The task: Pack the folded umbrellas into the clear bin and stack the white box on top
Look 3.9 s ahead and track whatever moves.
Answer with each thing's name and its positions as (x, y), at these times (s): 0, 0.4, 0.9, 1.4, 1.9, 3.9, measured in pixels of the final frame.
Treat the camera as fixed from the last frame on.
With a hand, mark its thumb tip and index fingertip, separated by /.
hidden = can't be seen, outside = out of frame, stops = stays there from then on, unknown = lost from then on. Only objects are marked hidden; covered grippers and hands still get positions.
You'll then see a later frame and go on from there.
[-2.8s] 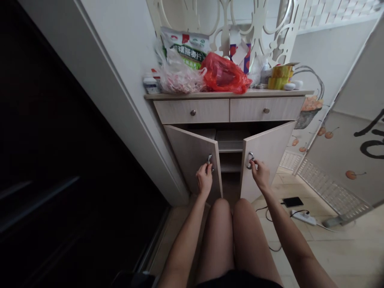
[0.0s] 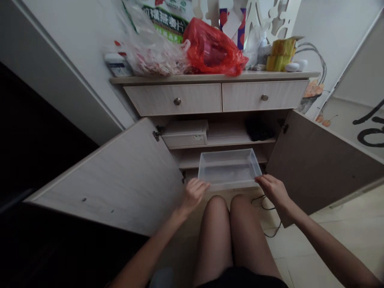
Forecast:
clear plastic bin: (229, 169) (229, 190) (228, 190) (228, 190) (228, 190) hidden
blue folded umbrella: (253, 130) (253, 130) (253, 130) (252, 129) (241, 145) (228, 181)
left hand: (206, 187)/(210, 187) (206, 209)/(210, 208) (202, 200)/(203, 192) unknown
right hand: (258, 181)/(254, 181) (258, 202)/(252, 203) (255, 146)/(257, 145) (256, 137)/(256, 136) (257, 152)/(258, 151) (260, 137)/(262, 136)

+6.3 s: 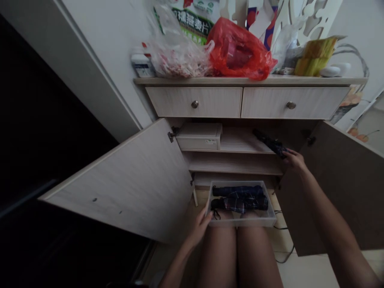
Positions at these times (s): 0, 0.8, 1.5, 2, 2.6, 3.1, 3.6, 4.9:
clear plastic bin: (240, 204) (239, 206) (240, 205) (243, 203) (242, 202) (260, 196) (270, 174) hidden
white box: (200, 137) (200, 137) (200, 137) (203, 136) (216, 139) (201, 148) (204, 162) (237, 173)
dark patterned folded umbrella: (271, 144) (240, 214) (240, 215) (240, 215) (240, 215) (240, 215) (240, 215) hidden
left hand: (213, 211)/(213, 201) (213, 214)/(214, 201) (204, 172)/(203, 169) (214, 140)/(216, 135) (195, 135)/(196, 141) (176, 150)/(179, 149) (174, 170)/(177, 167) (205, 177)/(207, 177)
right hand: (281, 151)/(284, 149) (264, 216)/(257, 212) (265, 199)/(255, 198) (269, 199)/(258, 196) (268, 198)/(258, 196) (288, 193)/(276, 195) (300, 180)/(292, 177) unknown

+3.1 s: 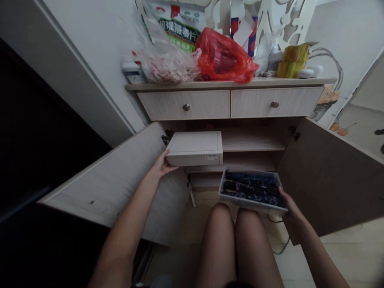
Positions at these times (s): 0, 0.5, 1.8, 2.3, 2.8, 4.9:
clear plastic bin: (253, 190) (260, 169) hidden hidden hidden hidden
white box: (195, 149) (197, 162) (230, 170) (230, 145) (229, 141) (229, 131)
left hand: (170, 152)/(173, 151) (168, 171)/(172, 168) (200, 176)/(201, 176) (207, 144)/(206, 147) (208, 150)/(201, 146) (202, 150)/(203, 152)
right hand: (277, 185)/(267, 189) (286, 172)/(280, 171) unknown

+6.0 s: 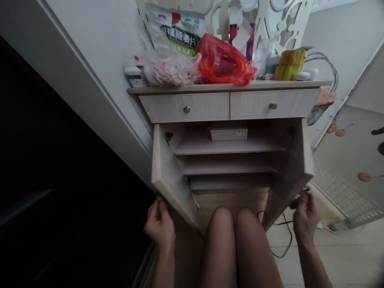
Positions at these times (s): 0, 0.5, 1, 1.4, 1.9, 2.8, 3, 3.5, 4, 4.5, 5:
left cabinet door: (173, 180) (197, 162) (197, 157) (197, 156) (196, 157) (196, 157) (195, 157) (196, 156) (196, 167) (182, 177) (145, 187)
right cabinet door: (291, 174) (266, 160) (264, 154) (264, 154) (264, 156) (264, 156) (262, 155) (264, 155) (269, 164) (286, 176) (304, 176)
left hand: (162, 203)/(160, 199) (220, 159)/(220, 158) (225, 148)/(225, 147) (226, 145)/(226, 145) (205, 149)/(208, 139) (222, 145)/(221, 142) (226, 142)/(225, 141) (225, 143)/(226, 143) (220, 157)/(221, 157) (179, 193)/(179, 189) (113, 213)/(110, 210)
right hand: (305, 195)/(300, 189) (242, 157)/(241, 158) (236, 146)/(236, 147) (235, 143)/(235, 145) (252, 149)/(255, 131) (239, 143)/(240, 142) (235, 140)/(236, 140) (235, 139)/(235, 139) (245, 153)/(245, 153) (296, 188)/(294, 184) unknown

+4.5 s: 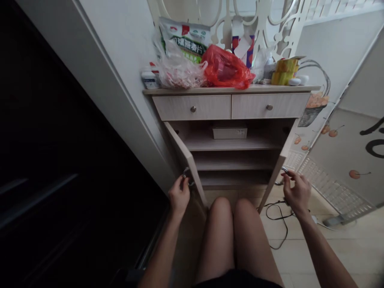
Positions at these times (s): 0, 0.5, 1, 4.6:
left cabinet door: (188, 166) (156, 175) (140, 172) (140, 172)
right cabinet door: (278, 166) (296, 172) (312, 177) (312, 177)
white box: (230, 131) (230, 131) (230, 131) (196, 136)
left hand: (186, 180)/(185, 177) (131, 193)/(128, 191) (207, 148)/(200, 140) (198, 141)/(194, 136)

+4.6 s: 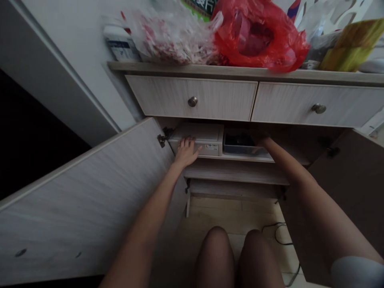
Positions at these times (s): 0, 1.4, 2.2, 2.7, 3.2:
right hand: (245, 140)/(245, 133) (251, 145)/(245, 131) (289, 139)/(295, 128) (273, 141)/(291, 140) (259, 147)/(255, 145)

